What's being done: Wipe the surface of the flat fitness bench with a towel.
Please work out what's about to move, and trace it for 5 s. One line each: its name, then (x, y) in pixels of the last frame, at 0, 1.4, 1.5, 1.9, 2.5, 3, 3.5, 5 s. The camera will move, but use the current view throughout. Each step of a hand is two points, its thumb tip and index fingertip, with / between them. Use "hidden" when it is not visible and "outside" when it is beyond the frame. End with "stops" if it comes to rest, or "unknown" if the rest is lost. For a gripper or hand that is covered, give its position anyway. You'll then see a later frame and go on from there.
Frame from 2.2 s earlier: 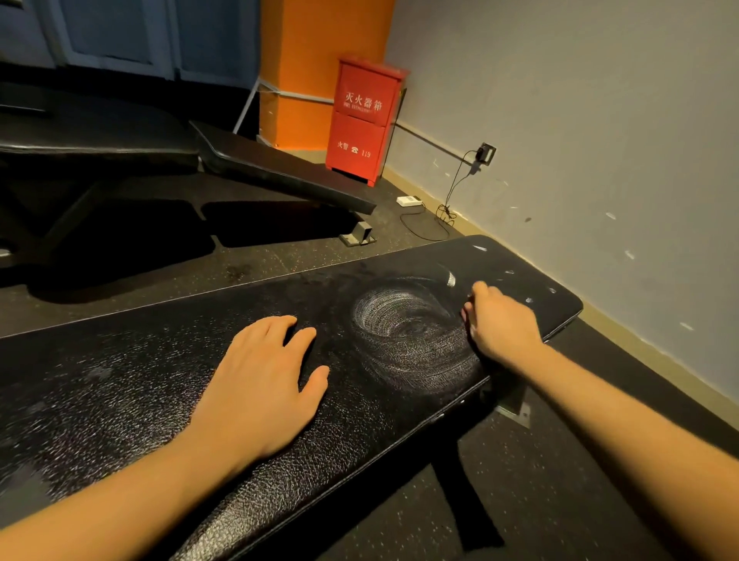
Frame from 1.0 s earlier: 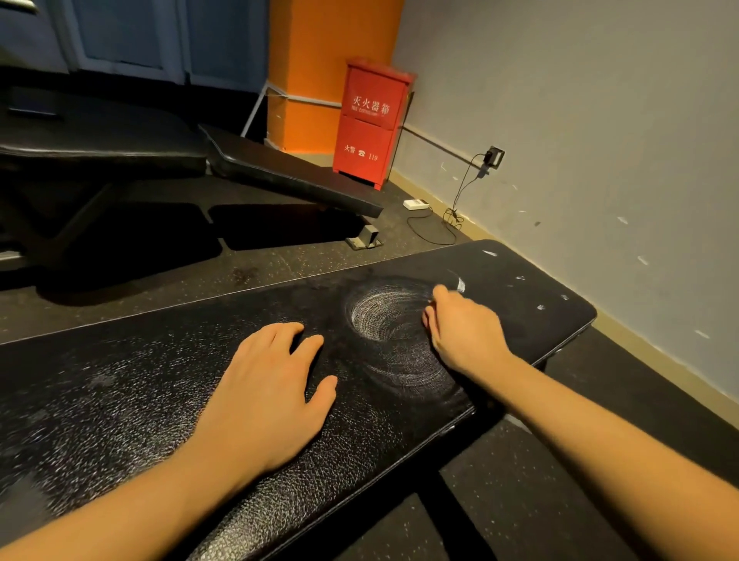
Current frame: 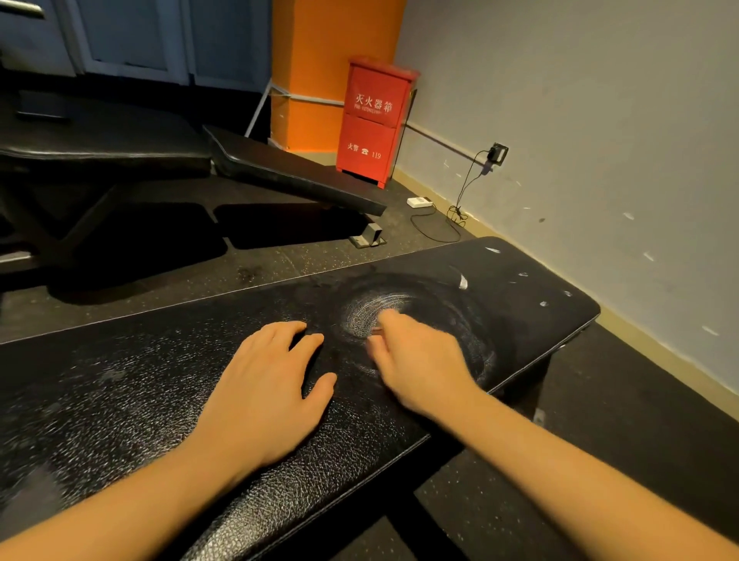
small reddish-brown towel: (375, 334) (337, 321) (335, 320) (430, 286) (423, 280) (417, 275) (425, 300) (404, 374)
left hand: (332, 372)/(317, 336) (337, 369)/(320, 337) (336, 370)/(320, 337) (338, 366)/(322, 332) (337, 364)/(321, 328) (329, 361)/(314, 344) (321, 359)/(303, 327) (321, 359)/(302, 328)
right hand: (374, 333)/(387, 338) (407, 285)/(410, 289) (342, 308)/(348, 312) (435, 277)/(438, 283) (394, 258)/(397, 264) (420, 271)/(424, 278) (428, 291)/(433, 301) (402, 365)/(402, 366)

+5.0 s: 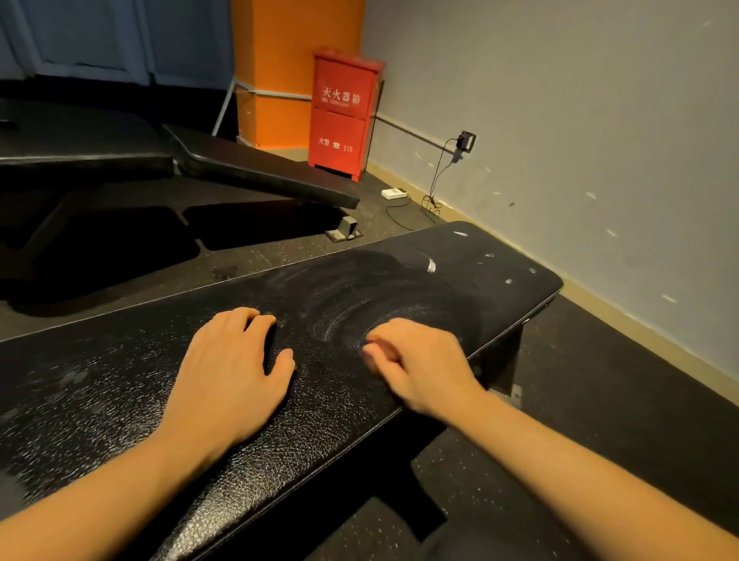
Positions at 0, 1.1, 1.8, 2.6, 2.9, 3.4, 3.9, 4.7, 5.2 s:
small reddish-brown towel: (372, 355) (355, 304) (355, 262) (302, 263) (301, 273) (304, 293) (339, 311) (450, 334) (461, 308)
right hand: (369, 346)/(370, 347) (352, 296)/(351, 299) (353, 253)/(375, 238) (320, 269)/(301, 254) (310, 279)/(310, 274) (317, 299)/(309, 293) (352, 324)/(346, 315) (468, 344)/(458, 332) (473, 316)/(467, 310)

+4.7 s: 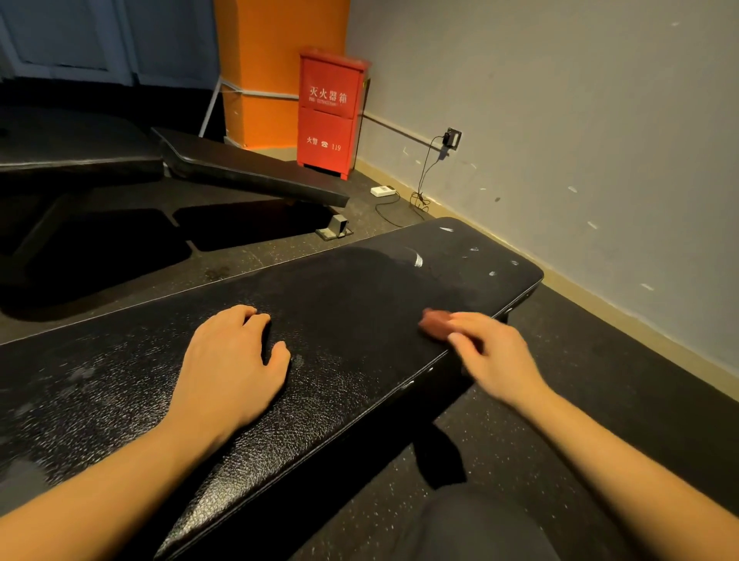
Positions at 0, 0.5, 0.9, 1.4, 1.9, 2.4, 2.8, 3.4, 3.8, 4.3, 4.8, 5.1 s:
small reddish-brown towel: (436, 324) (447, 300) (414, 296) (448, 287) (408, 274) (404, 259) (458, 257) (449, 283) (390, 267) (408, 249) (452, 230) (407, 251)
left hand: (280, 340)/(262, 322) (281, 341)/(264, 323) (351, 314)/(340, 288) (391, 297)/(380, 272) (392, 296)/(378, 280) (387, 297)/(368, 271) (376, 291)/(362, 283) (374, 292)/(359, 302) (371, 290)/(358, 293) (365, 276)/(357, 267) (372, 279)/(363, 260) (374, 280)/(362, 261)
right hand: (453, 332)/(444, 321) (458, 306)/(452, 302) (407, 301)/(424, 283) (451, 282)/(459, 272) (409, 270)/(413, 271) (405, 253)/(412, 249) (459, 249)/(465, 250) (452, 270)/(456, 278) (388, 258)/(395, 259) (414, 245)/(418, 247) (450, 230)/(457, 230) (416, 251)/(415, 254)

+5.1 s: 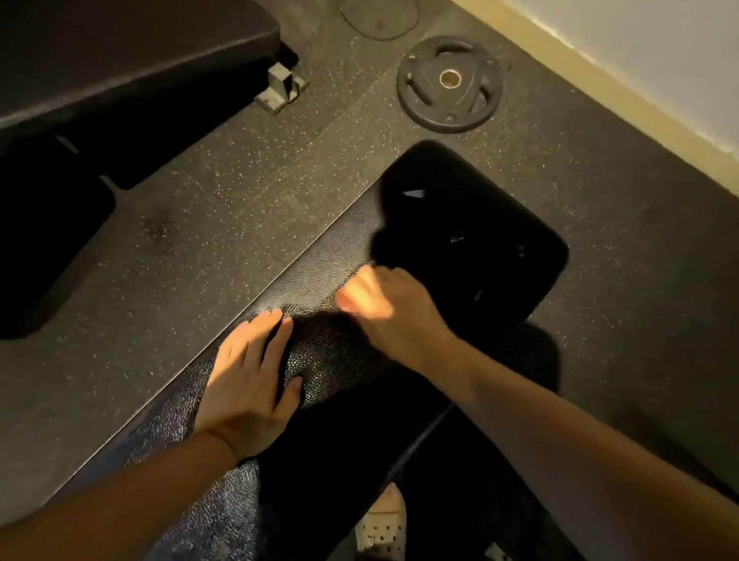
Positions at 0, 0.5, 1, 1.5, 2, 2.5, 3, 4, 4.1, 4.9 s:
small reddish-brown towel: (343, 301) (328, 278) (372, 224) (386, 248) (428, 296) (493, 344) (503, 293) (450, 229) (531, 282) (418, 173)
left hand: (300, 375)/(286, 320) (303, 376)/(282, 329) (329, 366)/(286, 287) (322, 351)/(283, 287) (438, 376)/(358, 384) (435, 366)/(354, 379) (494, 322)/(404, 345) (510, 316)/(418, 334) (523, 312)/(419, 334) (525, 319)/(426, 333)
right hand: (356, 300)/(357, 296) (345, 285)/(341, 271) (372, 226)/(365, 204) (405, 242)/(387, 245) (436, 288)/(437, 292) (508, 331)/(495, 345) (510, 284)/(497, 297) (452, 226)/(441, 232) (533, 276)/(518, 286) (420, 176)/(406, 173)

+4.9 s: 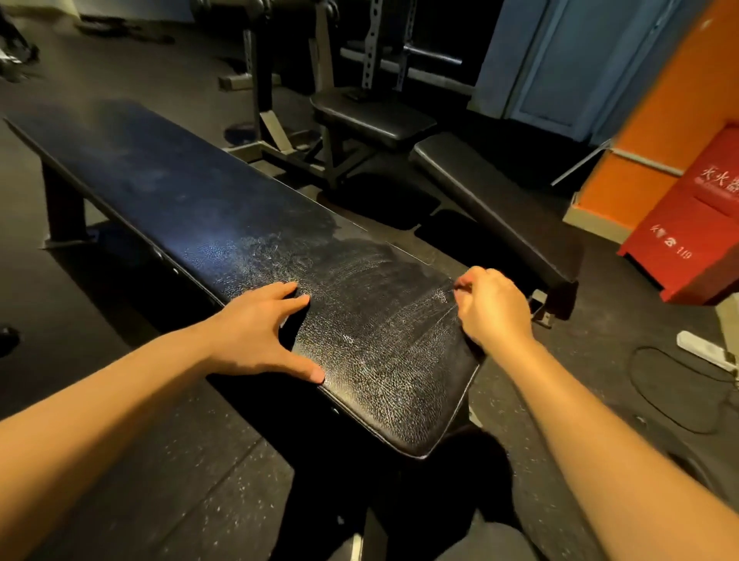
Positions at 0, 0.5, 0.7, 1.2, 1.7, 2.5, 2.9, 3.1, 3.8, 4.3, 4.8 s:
small reddish-brown towel: (460, 289) (448, 291) (326, 352) (319, 343) (352, 294) (441, 323) (313, 327) (409, 348) (362, 306) (322, 317) (489, 316)
left hand: (325, 374)/(312, 289) (327, 374)/(314, 288) (320, 374)/(310, 288) (307, 371)/(308, 293) (311, 370)/(313, 293) (315, 371)/(318, 295) (311, 368)/(293, 280) (307, 363)/(286, 279) (274, 344)/(278, 288) (272, 342)/(273, 284) (328, 304)/(310, 287)
right hand: (456, 287)/(457, 281) (446, 284)/(446, 280) (336, 355)/(326, 351) (328, 344)/(320, 342) (356, 294)/(353, 289) (440, 309)/(438, 305) (320, 327)/(312, 324) (413, 348)/(404, 344) (360, 304)/(364, 296) (323, 329)/(322, 321) (487, 309)/(488, 313)

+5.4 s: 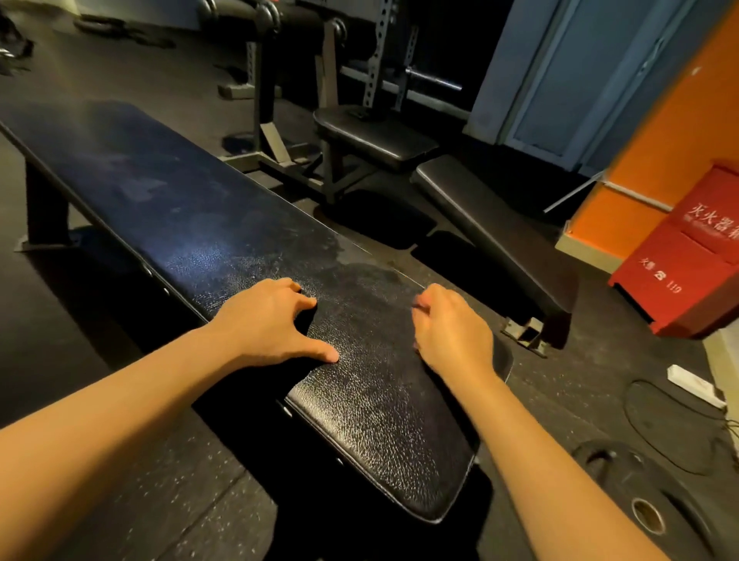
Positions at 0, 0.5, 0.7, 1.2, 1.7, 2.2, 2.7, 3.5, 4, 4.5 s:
small reddish-brown towel: (419, 307) (377, 294) (456, 322) (435, 296) (419, 306) (313, 227) (377, 283) (275, 354) (298, 429) (355, 481)
left hand: (346, 358)/(318, 302) (346, 355)/(321, 300) (345, 355)/(320, 303) (346, 354)/(322, 297) (342, 353)/(321, 294) (341, 353)/(320, 291) (336, 342)/(316, 303) (217, 307)/(230, 292) (223, 375)/(242, 354) (348, 470)/(333, 441)
right hand: (422, 307)/(423, 310) (378, 283)/(376, 282) (451, 317)/(467, 294) (438, 318)/(431, 290) (434, 334)/(417, 307) (323, 240)/(321, 228) (379, 294)/(384, 279) (302, 351)/(269, 351) (323, 427)/(283, 433) (352, 442)/(338, 421)

